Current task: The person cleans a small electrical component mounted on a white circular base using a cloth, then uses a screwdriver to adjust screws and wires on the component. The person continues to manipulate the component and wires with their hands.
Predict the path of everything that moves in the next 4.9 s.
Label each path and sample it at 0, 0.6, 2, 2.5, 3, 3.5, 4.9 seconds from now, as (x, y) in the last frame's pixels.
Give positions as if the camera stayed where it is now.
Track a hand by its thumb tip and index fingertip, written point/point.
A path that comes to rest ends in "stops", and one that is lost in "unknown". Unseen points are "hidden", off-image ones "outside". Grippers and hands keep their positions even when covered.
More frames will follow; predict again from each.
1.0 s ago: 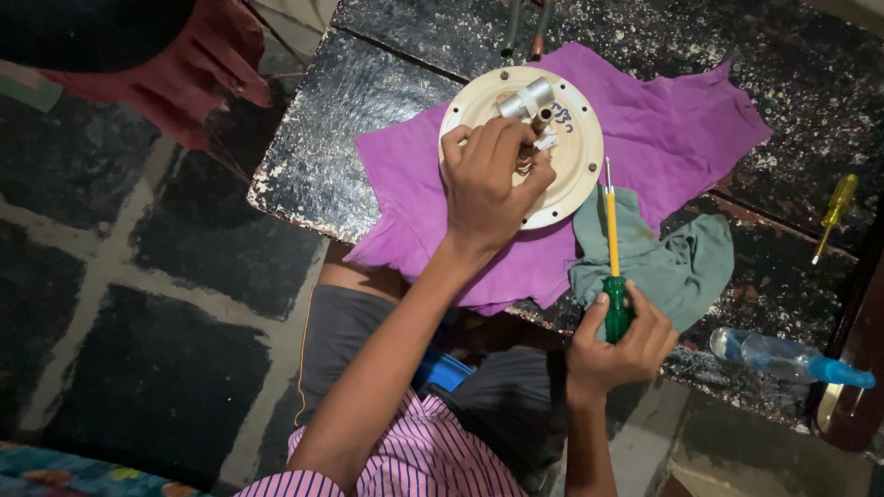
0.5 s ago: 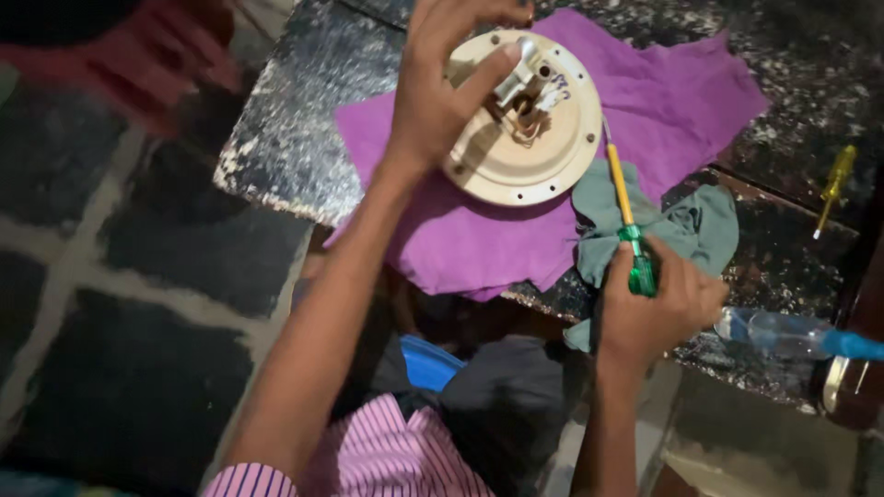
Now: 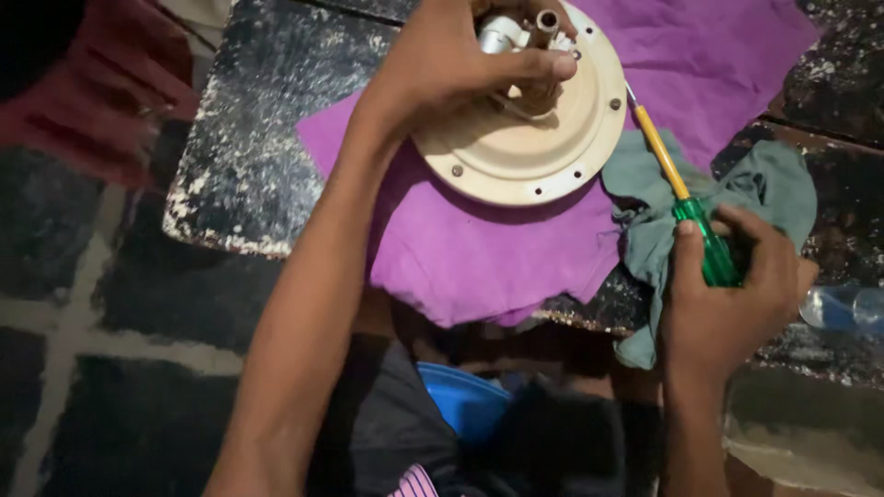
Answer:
cream round fan motor with capacitor and wiring: (522, 86) (523, 92) (530, 98) (530, 107) (531, 112) (537, 112) (534, 106)
left hand: (556, 80)/(553, 40) (566, 45)/(536, 63) (545, 43)/(576, 27) (523, 130)/(559, 79) (513, 127)/(557, 81) (522, 117)/(570, 82) (534, 55)/(563, 63)
right hand: (690, 235)/(721, 220) (690, 266)/(706, 255) (686, 248)/(706, 242) (687, 250)/(707, 247) (688, 252)/(706, 246) (690, 246)/(710, 238) (687, 246)/(709, 239)

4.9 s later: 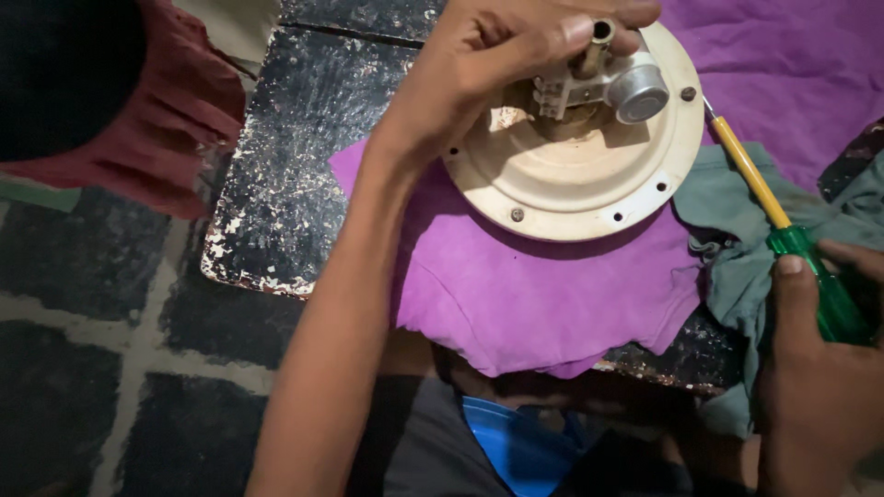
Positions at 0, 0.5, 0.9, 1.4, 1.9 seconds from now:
left hand: (574, 40)/(613, 47) (581, 40)/(611, 30) (589, 44)/(608, 28) (592, 58)/(613, 28) (591, 83)/(606, 22)
right hand: (789, 269)/(821, 259) (794, 269)/(826, 261) outside outside outside

